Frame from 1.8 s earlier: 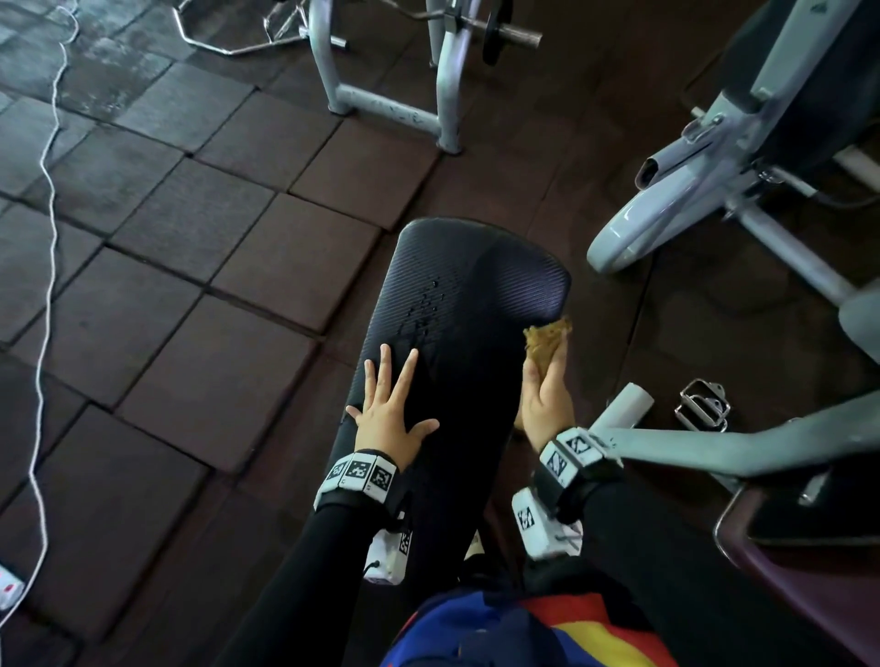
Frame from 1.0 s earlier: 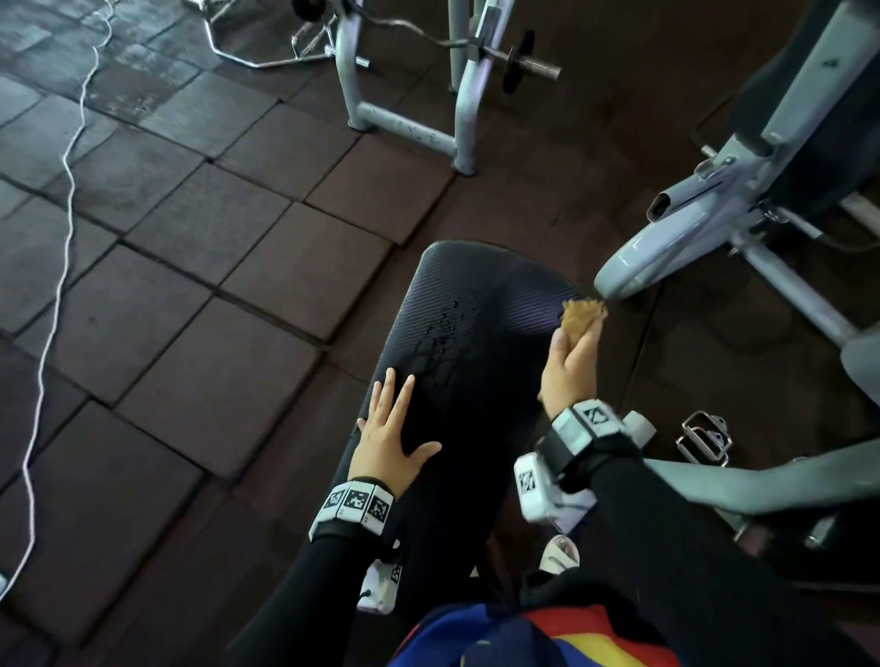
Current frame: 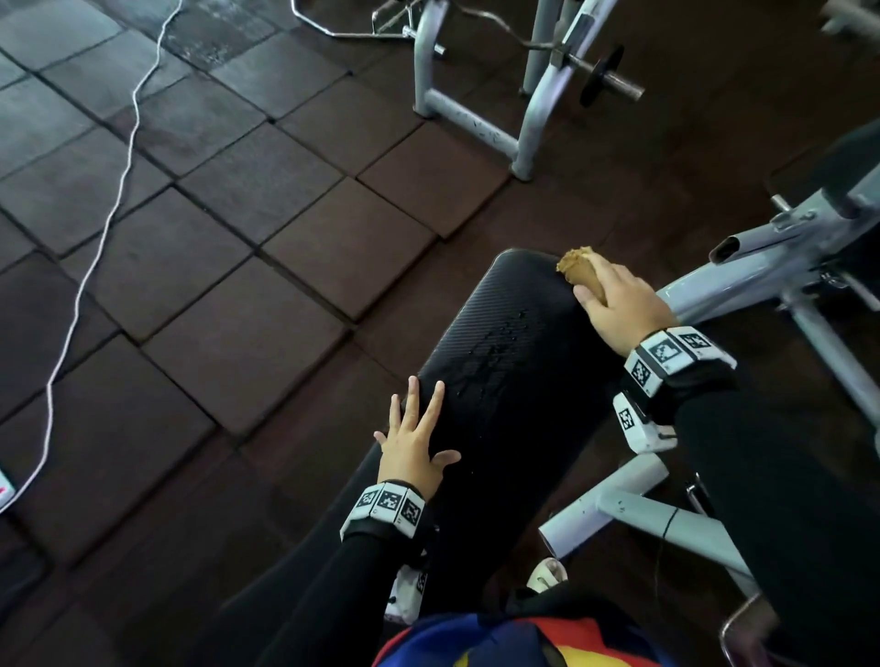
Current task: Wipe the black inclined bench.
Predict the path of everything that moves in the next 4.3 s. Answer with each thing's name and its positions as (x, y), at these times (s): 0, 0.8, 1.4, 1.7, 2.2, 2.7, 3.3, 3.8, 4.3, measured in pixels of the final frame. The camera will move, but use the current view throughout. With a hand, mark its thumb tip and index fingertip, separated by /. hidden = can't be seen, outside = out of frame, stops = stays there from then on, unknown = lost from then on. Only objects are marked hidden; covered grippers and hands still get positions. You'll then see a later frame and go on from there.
yellow-brown cleaning cloth: (582, 272) (529, 345) (490, 393) (544, 276) (472, 341) (492, 339) (485, 270) (427, 357) (430, 349)
left hand: (451, 455)/(439, 383) (457, 449)/(398, 393) (456, 449)/(397, 394) (456, 449)/(398, 394) (465, 422)/(408, 374) (531, 350)/(452, 334) (484, 263)/(487, 251) (441, 354)/(438, 349) (432, 369)/(422, 341)
right hand: (581, 287)/(590, 254) (526, 383)/(511, 335) (481, 432)/(462, 387) (538, 313)/(536, 265) (457, 372)/(460, 327) (578, 377)/(610, 324) (575, 371)/(614, 323) stops

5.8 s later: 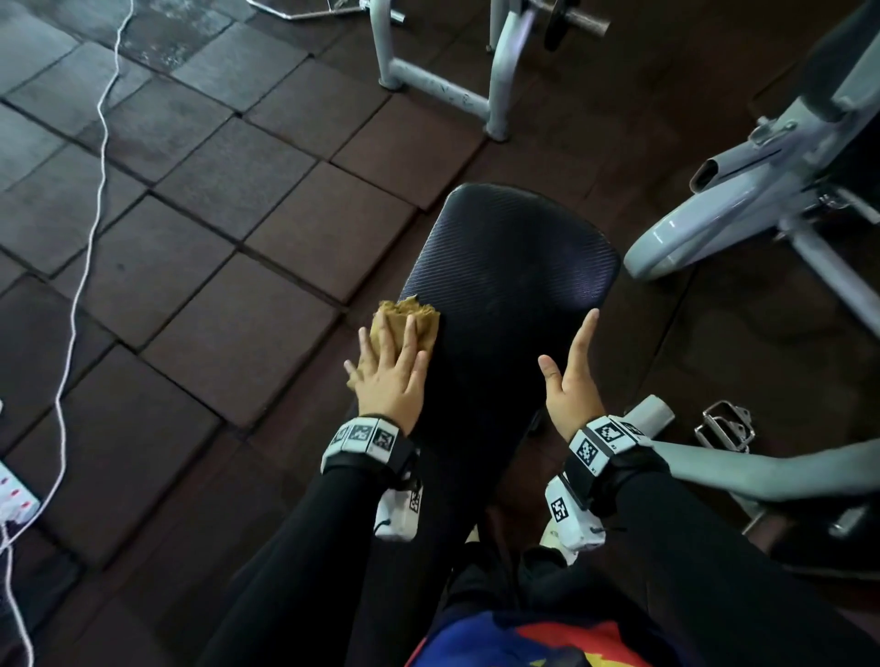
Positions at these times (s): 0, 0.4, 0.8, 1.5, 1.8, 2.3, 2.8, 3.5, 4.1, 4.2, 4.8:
yellow-brown cleaning cloth: (406, 327) (403, 439) (394, 361) (396, 414) (482, 415) (395, 455) (463, 468) (464, 450) (478, 448) (498, 445) (487, 487)
left hand: (421, 357)/(411, 320) (412, 478)/(411, 434) (410, 386)/(399, 349) (421, 422)/(396, 398) (506, 438)/(497, 402) (421, 461)/(392, 437) (483, 497)/(465, 459) (452, 492)/(418, 445) (397, 557)/(366, 509) (397, 558)/(367, 509) (396, 557)/(373, 512)
right hand: (542, 355)/(594, 310) (543, 356)/(595, 310) (540, 359)/(595, 309) (547, 364)/(601, 309) (545, 366)/(591, 307) (546, 368)/(601, 307) (547, 369)/(600, 308) (514, 410)/(546, 361) (455, 458)/(474, 401) (482, 451)/(508, 397) (472, 477)/(530, 444)

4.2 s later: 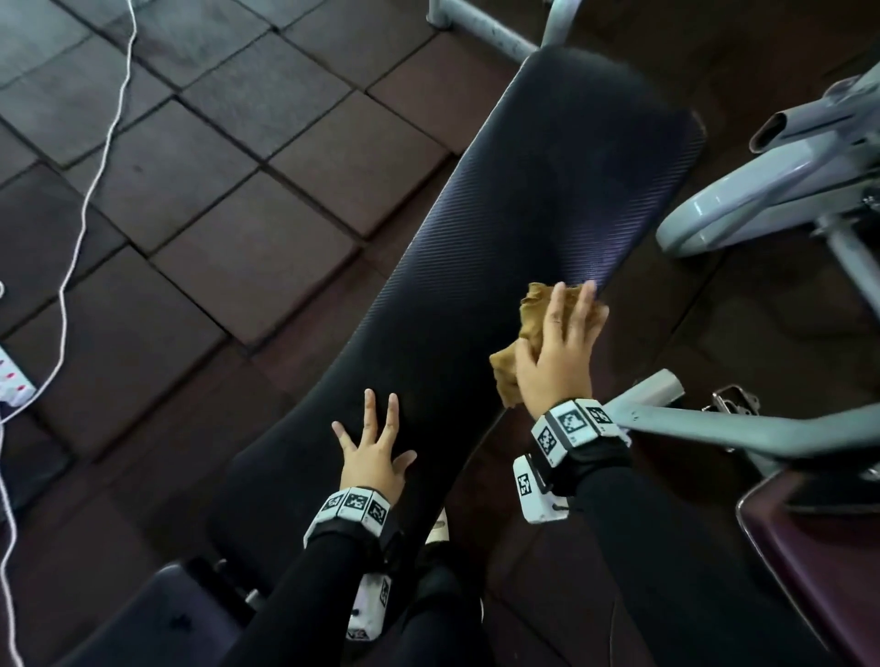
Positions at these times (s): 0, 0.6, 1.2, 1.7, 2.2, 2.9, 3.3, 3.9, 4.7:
yellow-brown cleaning cloth: (539, 337) (519, 382) (501, 411) (437, 492) (403, 429) (428, 412) (412, 521) (393, 464) (322, 444)
left hand: (411, 451)/(387, 396) (410, 450)/(395, 396) (412, 452)/(395, 397) (368, 541)/(340, 484) (359, 553)/(332, 493) (356, 559)/(329, 497) (355, 561)/(329, 497) (344, 564)/(311, 504) (317, 570)/(276, 513)
right hand: (521, 342)/(559, 285) (505, 368)/(572, 341) (488, 396)/(549, 377) (419, 491)/(455, 453) (375, 444)/(384, 394) (402, 424)/(410, 382) (395, 541)/(382, 501) (372, 504)/(366, 458) (321, 480)/(286, 445)

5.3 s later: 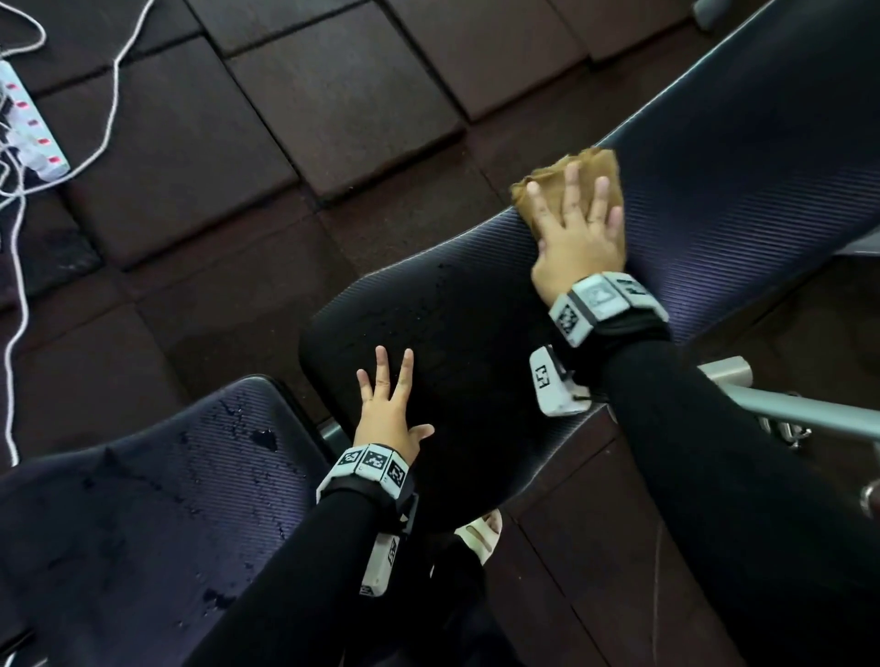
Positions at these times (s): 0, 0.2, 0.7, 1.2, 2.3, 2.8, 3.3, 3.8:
yellow-brown cleaning cloth: (569, 199) (487, 282) (560, 231) (533, 352) (474, 412) (481, 478) (426, 440) (485, 418)
left hand: (428, 425)/(406, 349) (430, 425)/(406, 349) (428, 426)/(407, 350) (428, 427)/(407, 352) (363, 528)/(315, 490) stops
right hand: (549, 251)/(535, 180) (482, 333)/(449, 272) (534, 275)/(530, 216) (516, 394)/(504, 346) (454, 452)/(437, 419) (501, 521)/(457, 502) (429, 484)/(388, 456) (498, 464)/(458, 438)

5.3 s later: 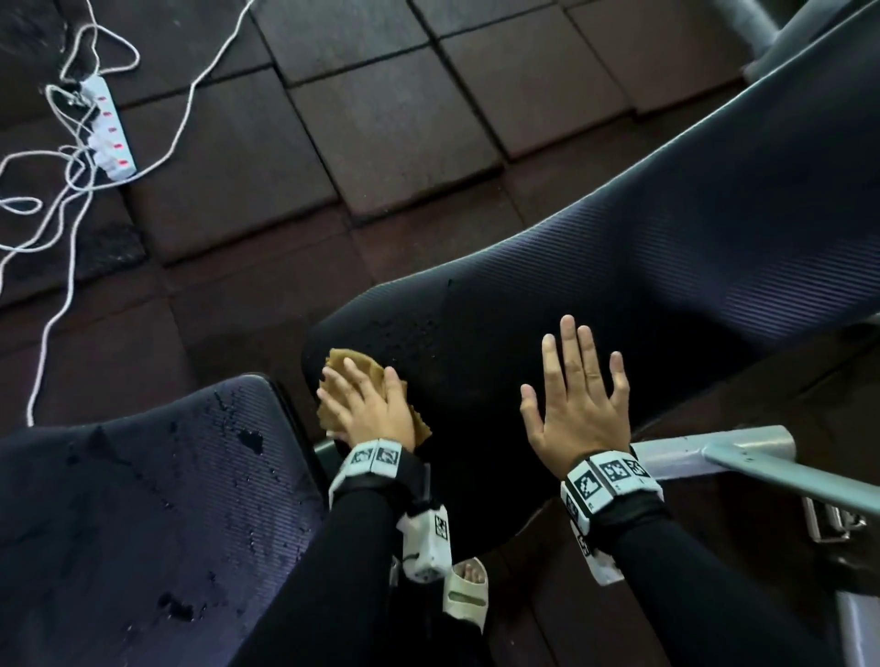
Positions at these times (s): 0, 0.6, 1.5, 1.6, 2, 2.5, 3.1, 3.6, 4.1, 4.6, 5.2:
yellow-brown cleaning cloth: (366, 392) (390, 422) (419, 398) (389, 406) (386, 311) (484, 254) (449, 281) (422, 294) (336, 361) (346, 420) (398, 513)
left hand: (391, 373)/(349, 363) (429, 432)/(395, 395) (455, 421)/(433, 377) (427, 418)/(399, 379) (425, 323)/(397, 281) (498, 227)/(489, 236) (471, 248)/(474, 252) (439, 266)/(444, 260) (326, 309)/(327, 313) (326, 387)/(311, 393) (369, 499)/(348, 489)

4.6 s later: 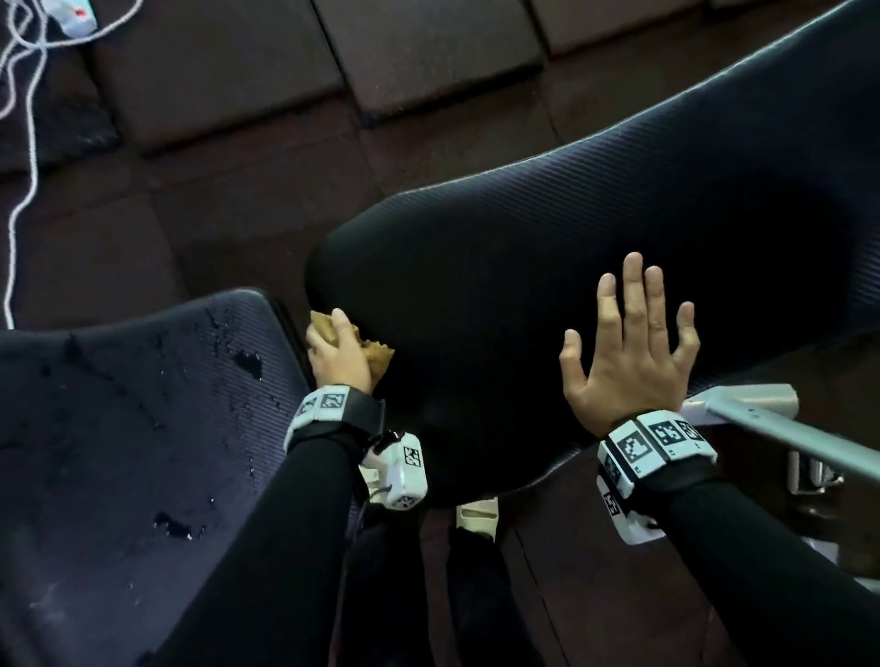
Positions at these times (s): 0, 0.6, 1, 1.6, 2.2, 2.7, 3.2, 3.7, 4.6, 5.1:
yellow-brown cleaning cloth: (353, 348) (406, 449) (498, 367) (482, 343) (666, 366) (543, 465) (436, 521) (313, 522) (266, 537) (236, 470)
left hand: (333, 310)/(315, 316) (378, 434)/(355, 421) (524, 386)/(505, 335) (339, 425)/(324, 378) (341, 431)/(332, 382) (342, 435)/(337, 381) (343, 433)/(337, 380) (188, 529)/(195, 475) (126, 550)/(117, 495) (118, 558)/(122, 495)
right hand: (578, 328)/(619, 272) (579, 325)/(621, 272) (581, 329)/(621, 272) (456, 378)/(453, 331) (620, 355)/(696, 332) (535, 448)/(610, 450) (427, 511)/(490, 500) (301, 531)/(351, 489) (240, 570)/(264, 517) (213, 495)/(227, 443)

